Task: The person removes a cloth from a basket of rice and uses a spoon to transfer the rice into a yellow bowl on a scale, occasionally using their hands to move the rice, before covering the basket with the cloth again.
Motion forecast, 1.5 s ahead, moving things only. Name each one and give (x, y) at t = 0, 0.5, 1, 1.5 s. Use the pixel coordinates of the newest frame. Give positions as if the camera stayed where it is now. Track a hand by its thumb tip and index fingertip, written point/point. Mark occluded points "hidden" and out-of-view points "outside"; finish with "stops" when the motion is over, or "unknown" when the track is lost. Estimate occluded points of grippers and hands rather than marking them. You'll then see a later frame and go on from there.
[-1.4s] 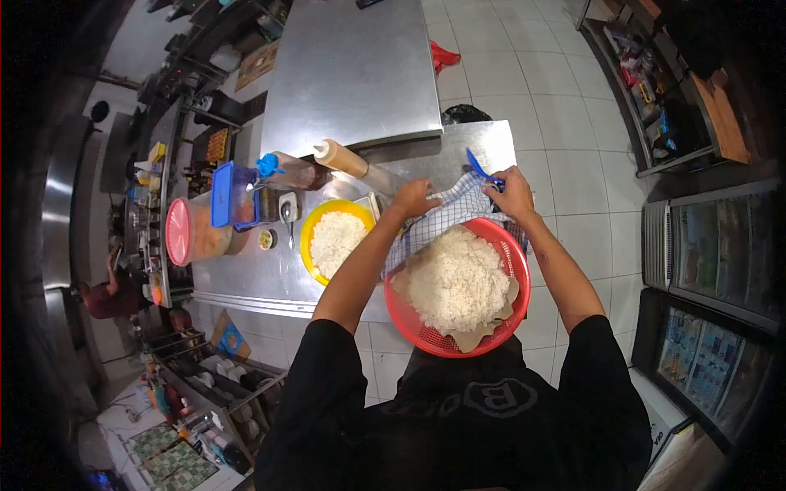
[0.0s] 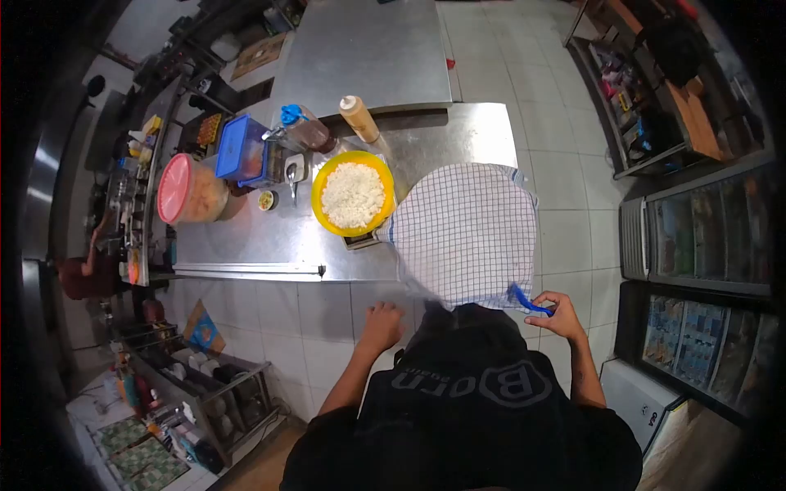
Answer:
blue and white checkered cloth: (464, 233) (464, 229) (476, 221) (488, 218)
blue plastic rice spoon: (527, 302) (551, 268) (562, 216) (573, 239)
left hand: (411, 324)/(403, 307) (462, 285)/(463, 275) (465, 275)/(459, 277) (459, 297)/(458, 297)
right hand: (529, 316)/(534, 304) (555, 286)/(554, 287) (570, 232)/(572, 226) (590, 248)/(586, 243)

